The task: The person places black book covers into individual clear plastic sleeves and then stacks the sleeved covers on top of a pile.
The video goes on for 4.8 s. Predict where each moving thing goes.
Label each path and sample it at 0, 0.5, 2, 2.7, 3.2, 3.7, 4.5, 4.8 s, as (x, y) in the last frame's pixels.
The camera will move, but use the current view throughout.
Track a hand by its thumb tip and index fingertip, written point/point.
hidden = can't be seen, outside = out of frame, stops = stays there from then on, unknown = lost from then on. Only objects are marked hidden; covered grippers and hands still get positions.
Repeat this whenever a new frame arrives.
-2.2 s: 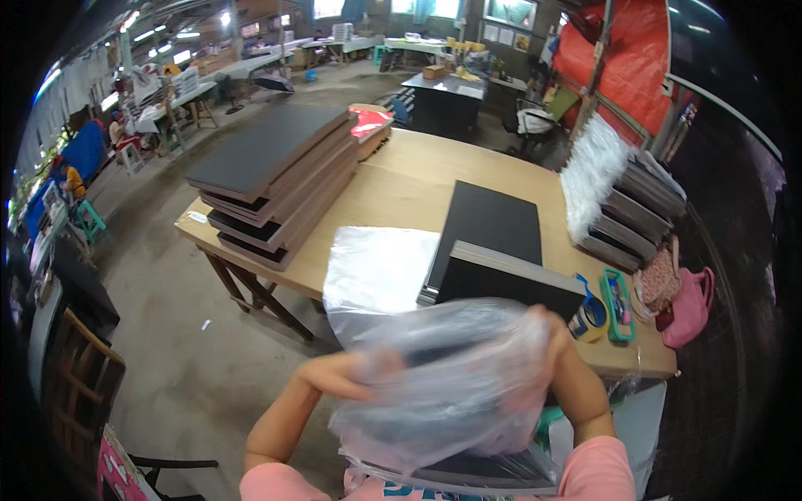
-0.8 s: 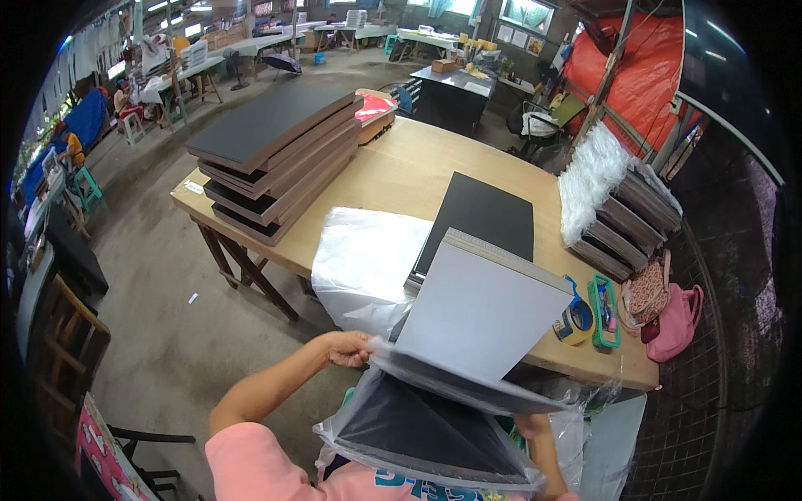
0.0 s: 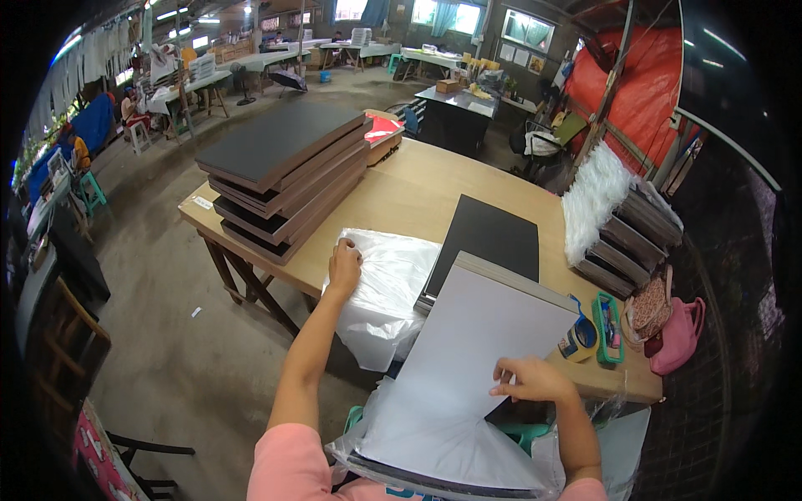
black book cover board: (486, 338) (486, 338) (486, 338) (486, 338) (486, 338) (494, 356) (433, 436) (443, 439)
clear plastic sleeve: (382, 291) (388, 275) (390, 273) (409, 329) (455, 376) (506, 339) (431, 439) (440, 442)
left hand: (357, 257)/(358, 255) (379, 231)/(372, 222) (390, 222)/(382, 210) (349, 336)/(365, 333) (371, 316)/(395, 347) (446, 310)/(458, 289) (375, 383)/(379, 384) (334, 303)/(328, 295)
right hand: (494, 394)/(504, 384) (402, 241)/(396, 219) (410, 214)/(410, 210) (498, 359)/(477, 375) (565, 423)/(542, 428) (583, 337)/(582, 336) (486, 421)/(482, 424) (489, 419)/(491, 425)

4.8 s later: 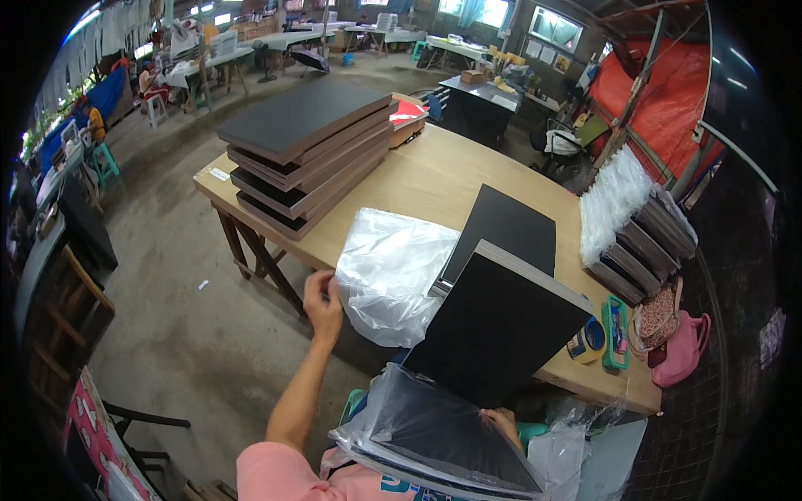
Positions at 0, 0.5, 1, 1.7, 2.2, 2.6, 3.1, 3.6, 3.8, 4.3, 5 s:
black book cover board: (495, 328) (495, 328) (495, 328) (495, 328) (495, 328) (493, 330) (483, 376) (439, 422) (454, 426) (455, 419) (455, 419)
clear plastic sleeve: (391, 273) (392, 271) (388, 269) (397, 341) (479, 400) (514, 313) (496, 363) (435, 425) (449, 429) (449, 420) (449, 420)
left hand: (337, 282)/(332, 274) (393, 212)/(389, 218) (401, 206)/(395, 192) (329, 368)/(361, 374) (406, 339)/(398, 398) (454, 279)/(462, 245) (439, 322)/(437, 332) (377, 363)/(377, 366) (390, 340)/(385, 332) (379, 232)/(380, 224) (396, 211)/(390, 208)
right hand: (486, 410)/(488, 416) (441, 225)/(444, 210) (417, 203)/(416, 199) (506, 412)/(484, 414) (556, 414)/(551, 411) (587, 329)/(586, 323) (574, 383)/(559, 372) (483, 413)/(480, 415) (491, 406)/(490, 409) (534, 412)/(541, 403) (405, 223)/(404, 211)

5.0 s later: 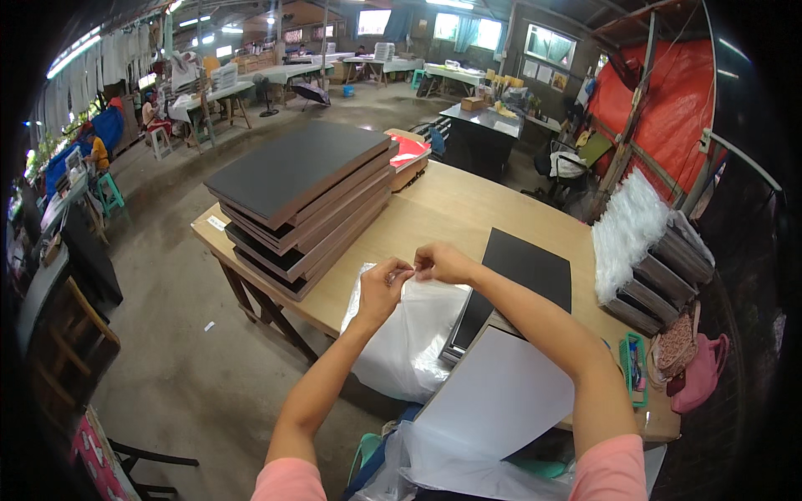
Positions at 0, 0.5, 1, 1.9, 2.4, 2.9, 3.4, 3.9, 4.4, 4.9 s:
black book cover board: (499, 395) (499, 395) (499, 395) (499, 395) (499, 395) (515, 423) (460, 476) (464, 482) stops
clear plastic sleeve: (403, 336) (410, 322) (410, 319) (484, 442) (528, 464) (532, 424) (457, 481) stops
left hand: (411, 274)/(405, 269) (422, 266)/(413, 262) (425, 259)/(415, 236) (393, 452)/(413, 447) (430, 394)/(446, 422) (454, 401)/(463, 393) (408, 422)/(403, 427) (368, 340)/(360, 325) (413, 267)/(408, 268) (418, 281)/(405, 259)
right hand: (421, 284)/(419, 270) (430, 274)/(429, 251) (436, 251)/(431, 248) (542, 431)/(532, 443) (597, 493)/(576, 495) (603, 419)/(603, 408) (517, 473)/(515, 472) (516, 468)/(524, 466) (438, 279)/(437, 255) (430, 271)/(433, 265)

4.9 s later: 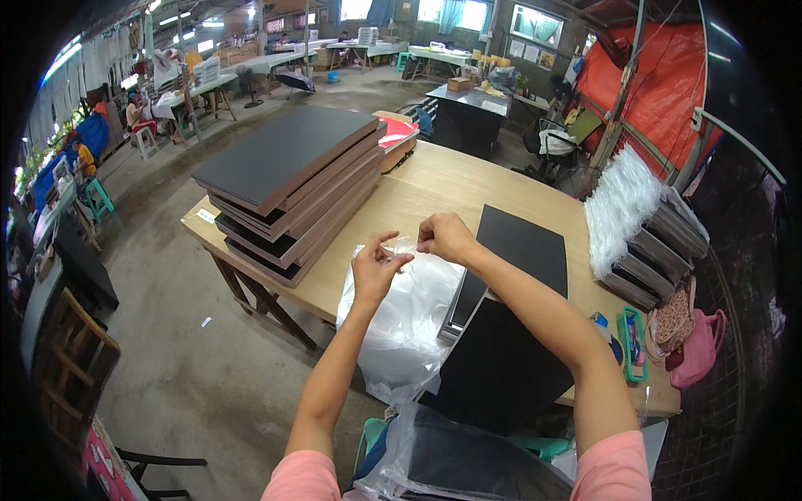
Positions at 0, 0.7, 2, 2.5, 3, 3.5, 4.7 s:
black book cover board: (504, 369) (504, 369) (509, 415) (470, 462) (463, 459) (477, 453) (477, 453)
clear plastic sleeve: (401, 319) (462, 424) (522, 409) (466, 464) (459, 461) (469, 454) (469, 454)
clear plastic sleeve: hidden (412, 328) (412, 328) (412, 328) (412, 328) (412, 328) (406, 306)
left hand: (410, 259)/(396, 239) (382, 408)/(404, 407) (443, 369)/(447, 374) (414, 396)/(417, 400) (402, 404)/(400, 402) (399, 322)/(401, 306) (385, 226)/(385, 217)
right hand: (422, 249)/(424, 243) (565, 453)/(548, 462) (589, 411)/(579, 404) (532, 442)/(527, 445) (515, 442)/(514, 435) (511, 440)/(514, 439) (403, 258)/(406, 246)

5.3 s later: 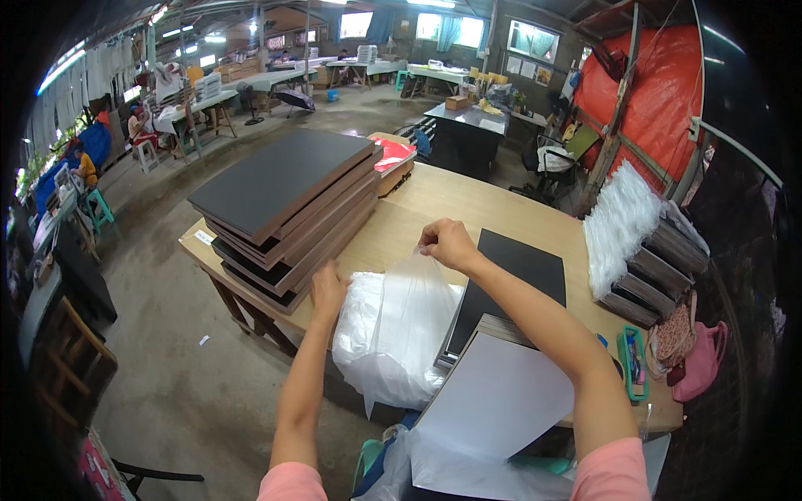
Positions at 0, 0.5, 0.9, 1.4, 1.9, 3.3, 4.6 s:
black book cover board: (499, 395) (499, 395) (499, 395) (499, 395) (499, 395) (470, 475) (479, 498)
clear plastic sleeve: (411, 323) (411, 333) (412, 350) (464, 423) (503, 454) (464, 476) (472, 499)
left hand: (349, 282)/(336, 261) (415, 264)/(403, 256) (444, 308)/(450, 326) (386, 415)/(433, 412) (402, 396)/(447, 420) (369, 370)/(356, 355) (414, 281)/(400, 252)
right hand: (421, 255)/(423, 247) (429, 265)/(431, 257) (428, 279)/(430, 273) (558, 457)/(527, 456) (612, 500)/outside (510, 462)/(509, 463) (433, 270)/(434, 264)

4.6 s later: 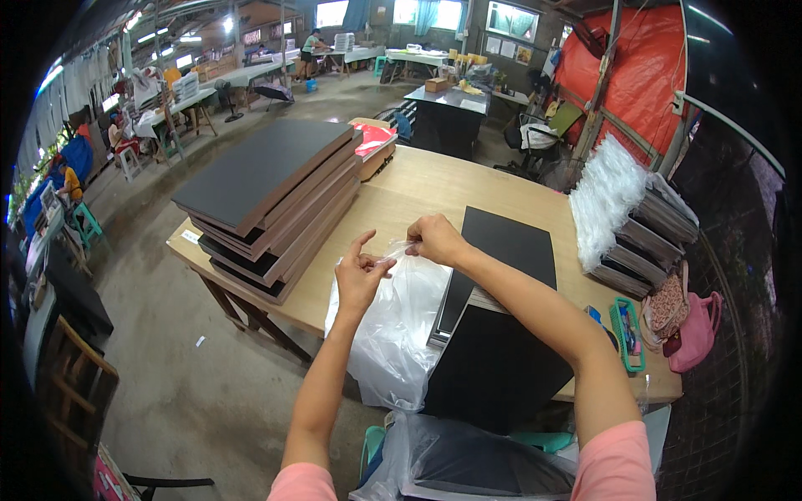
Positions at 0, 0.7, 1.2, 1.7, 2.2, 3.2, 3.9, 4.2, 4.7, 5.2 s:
black book cover board: (495, 366) (495, 366) (495, 366) (520, 388) (497, 414) (479, 451) stops
clear plastic sleeve: (395, 328) (404, 437) (521, 447) (541, 370) (498, 419) (471, 453) stops
clear plastic sleeve: hidden (400, 322) (400, 322) (400, 322) (400, 322) (387, 340) (388, 312) (394, 308) (387, 321) (386, 317)
left hand: (392, 262)/(376, 234) (354, 432)/(383, 415) (440, 389)/(476, 423) (461, 350)/(476, 328) (406, 393)/(414, 394) (369, 256)/(364, 250) (387, 236)/(388, 245) (362, 236)/(357, 238) (394, 250)/(392, 236) (390, 244)/(381, 225)
right hand: (411, 250)/(412, 243) (549, 470)/(537, 475) (595, 473)/(576, 478) (608, 358)/(607, 348) (568, 430)/(559, 431) (527, 365)/(528, 349) (412, 233)/(411, 227) (417, 231)/(415, 227) (421, 216)/(414, 212) (401, 256)/(401, 246)

